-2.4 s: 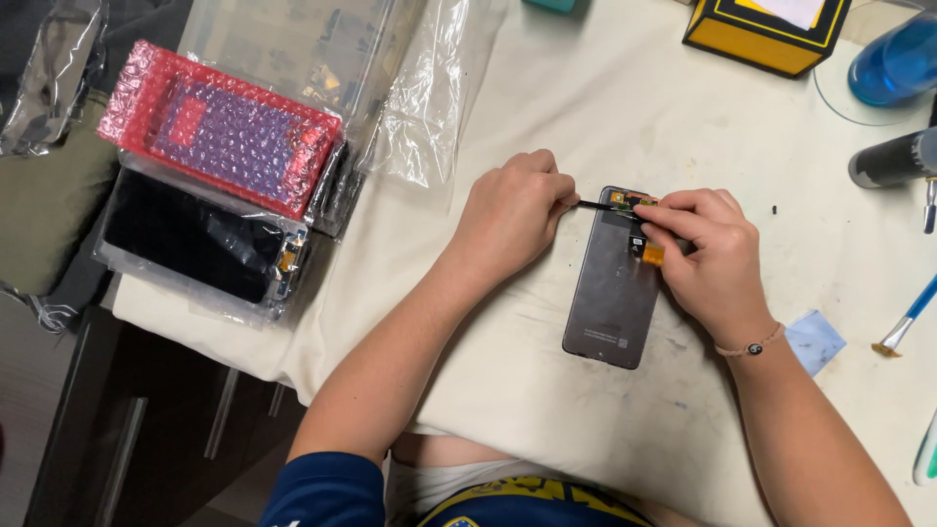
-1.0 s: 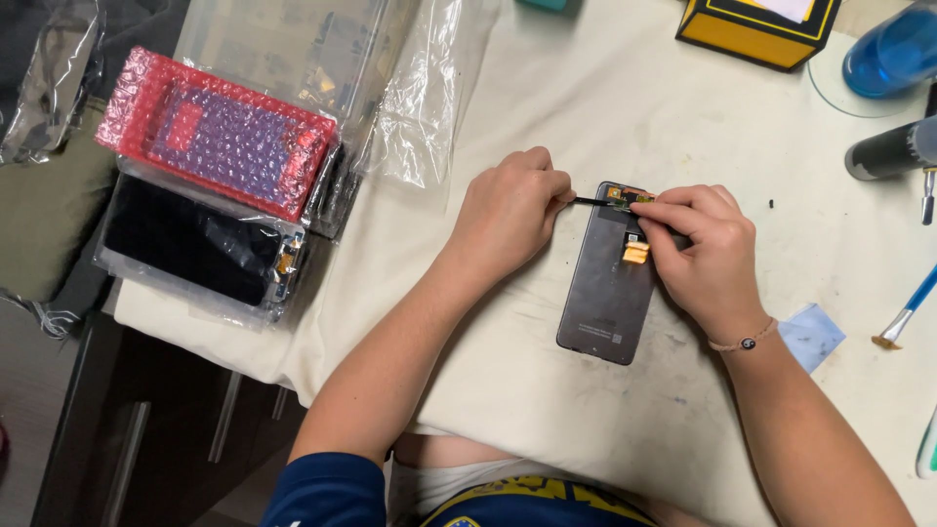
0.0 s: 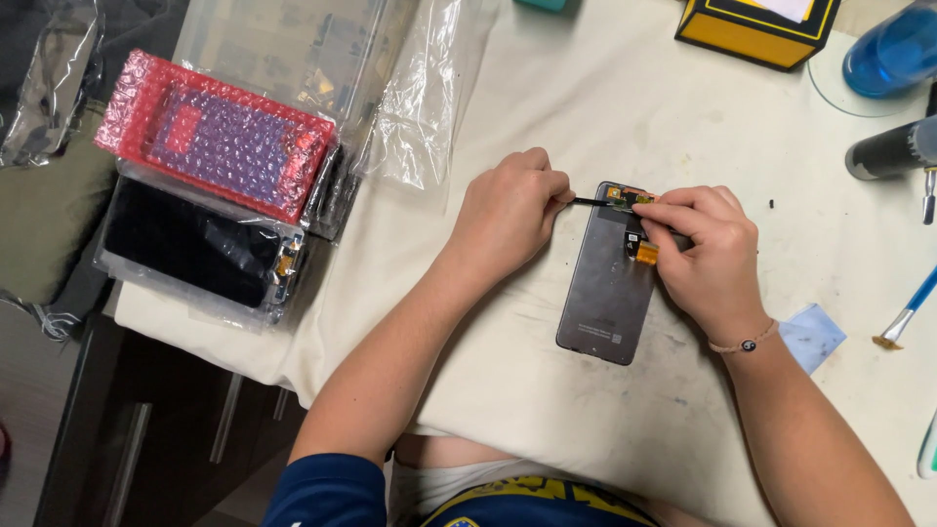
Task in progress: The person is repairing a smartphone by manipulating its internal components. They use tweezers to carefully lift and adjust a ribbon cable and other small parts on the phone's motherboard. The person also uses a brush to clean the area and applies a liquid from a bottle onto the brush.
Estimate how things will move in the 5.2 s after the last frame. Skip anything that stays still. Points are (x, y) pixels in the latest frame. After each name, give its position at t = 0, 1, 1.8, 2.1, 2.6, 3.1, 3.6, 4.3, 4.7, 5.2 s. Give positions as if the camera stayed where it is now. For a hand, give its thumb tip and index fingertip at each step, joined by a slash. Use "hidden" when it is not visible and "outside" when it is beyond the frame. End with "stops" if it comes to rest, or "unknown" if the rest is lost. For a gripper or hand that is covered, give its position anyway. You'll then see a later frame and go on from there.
straight black tweezers: (581, 201) (582, 201) (579, 199) (577, 197) (575, 192) (523, 190) (532, 186) stops
curved black tweezers: (681, 239) (678, 230) (732, 229) (741, 220) (744, 231) (773, 215) (707, 231) (688, 232) (686, 235) (709, 242)
left hand: (556, 193)/(559, 209) (556, 194)/(554, 219) (556, 199)/(558, 205) (557, 197)/(564, 196) (557, 196)/(566, 191) (560, 230)/(602, 172) (608, 301)/(636, 241) (609, 309)/(631, 248) (608, 306)/(626, 253) (606, 300)/(613, 268)
right hand: (655, 215)/(640, 209) (647, 208)/(630, 204) (718, 214)/(707, 204) (733, 204)/(720, 194) (742, 221)/(722, 212) (764, 218)/(763, 212) (694, 222)/(685, 196) (686, 218)/(665, 208) stops

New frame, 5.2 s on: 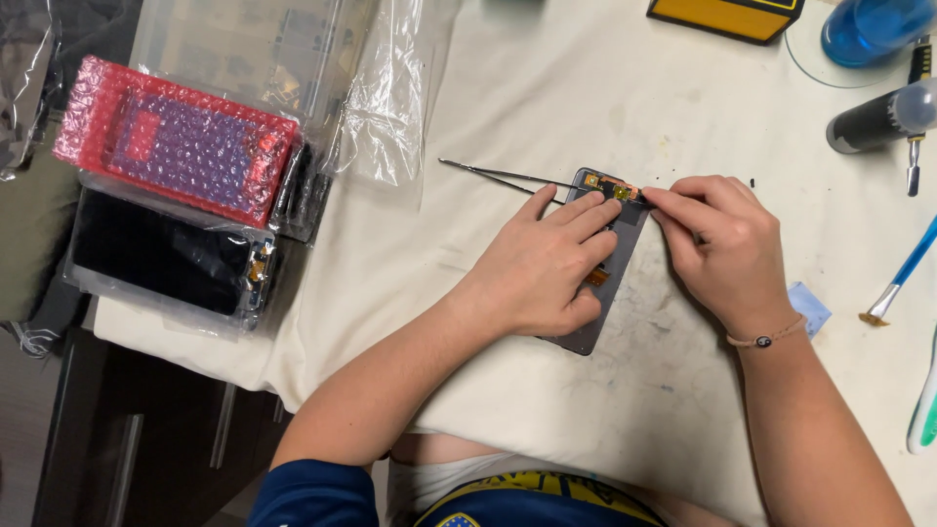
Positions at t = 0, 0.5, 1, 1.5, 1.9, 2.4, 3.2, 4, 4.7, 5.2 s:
smartphone display panel with ribbon cable: (590, 261) (584, 261) (555, 269) (557, 273) (557, 236) (553, 228) stops
curved black tweezers: (688, 225) (681, 226) (691, 223) (706, 215) (718, 270) (697, 272) (697, 275) (697, 267) (727, 262) (708, 293)
left hand: (586, 290)/(593, 257) (583, 289)/(587, 262) (602, 277)/(573, 257) (611, 287)/(615, 265) (594, 273)/(618, 262) (579, 268)/(615, 256) (580, 268)/(617, 254) (576, 268)/(609, 258) (600, 284)/(614, 253) (620, 266)/(622, 255)
right hand: (662, 202)/(647, 193) (662, 201)/(640, 196) (669, 209)/(657, 193) (670, 211)/(670, 182) (676, 247)/(666, 236) (663, 258)/(647, 251) (666, 250)/(643, 247) (669, 238)/(650, 238) (688, 232)/(672, 226) (656, 265)/(644, 252)

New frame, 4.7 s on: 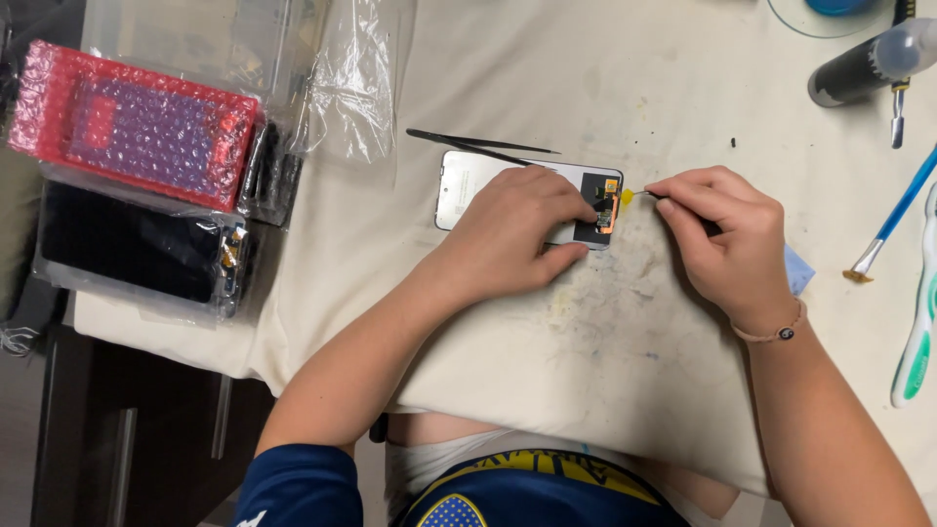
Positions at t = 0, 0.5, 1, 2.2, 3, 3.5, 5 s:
curved black tweezers: (703, 222) (682, 254) (693, 225) (727, 178) (709, 179) (709, 179) (681, 206)
blue double-ended brush: (906, 198) (906, 198) (906, 198) (906, 198) (924, 160) (730, 197) (783, 82)
left hand: (579, 253)/(592, 221) (597, 233)/(599, 222) (589, 230)/(592, 214) (621, 318)/(617, 209) (616, 312)/(602, 218) (604, 342)/(618, 224) (602, 343)/(617, 226)
right hand: (666, 196)/(650, 190) (633, 231)/(621, 217) (660, 205)/(655, 177) (724, 172)/(713, 142) (917, 173)/(920, 176) (674, 182)/(660, 198) (664, 195)/(671, 150)

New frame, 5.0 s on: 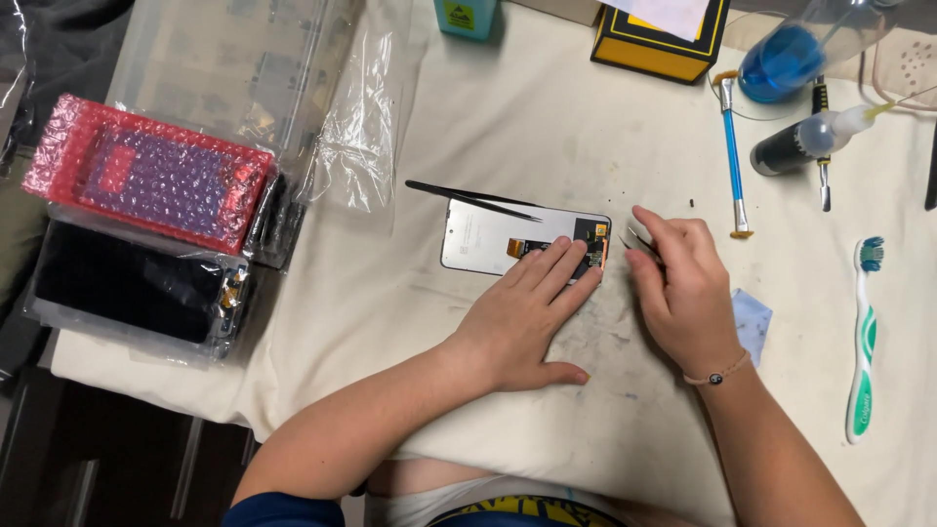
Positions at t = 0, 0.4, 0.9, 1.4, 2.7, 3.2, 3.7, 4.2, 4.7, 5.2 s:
curved black tweezers: (653, 255) (649, 270) (652, 276) (651, 270) (650, 275) (649, 276) (646, 278) (644, 280) stops
right hand: (638, 245)/(642, 206) (630, 247)/(622, 230) (616, 250)/(613, 242) (617, 249)/(613, 248) (614, 252)/(610, 251) (617, 252)/(609, 254) (613, 254)/(605, 257) (609, 256)/(602, 253) (609, 262)/(606, 256) (611, 264)/(607, 254)

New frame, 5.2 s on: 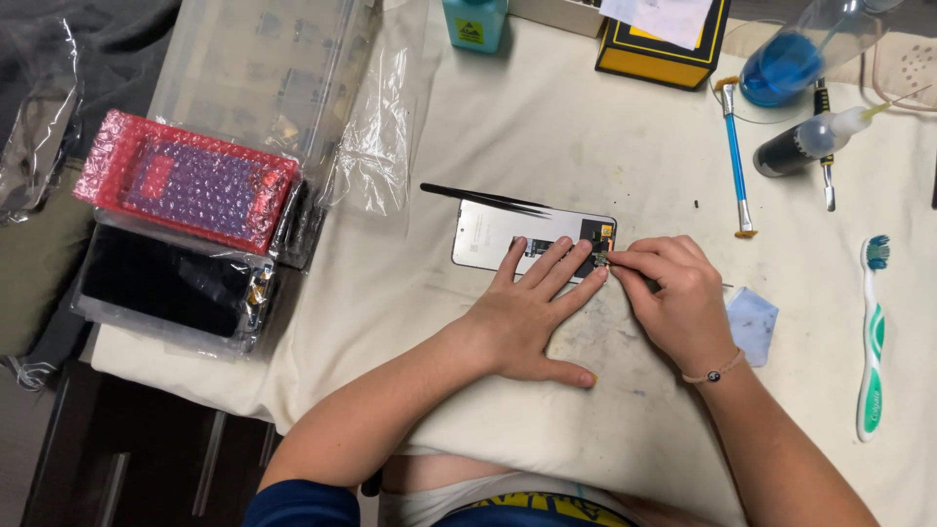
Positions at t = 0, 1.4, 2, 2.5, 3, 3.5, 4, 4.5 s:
curved black tweezers: (651, 281) (654, 283) (653, 284) (682, 272) (712, 256) stops
blue double-ended brush: (735, 157) (735, 157) (735, 157) (735, 157) (790, 172) (718, 242) (684, 252) (690, 253)
right hand: (616, 265)/(612, 255) (617, 268)/(613, 260) (617, 270)/(613, 262) (650, 257)/(649, 247) (728, 216)/(740, 229) (632, 234)/(620, 253) (617, 247)/(608, 260) (621, 238)/(608, 251)

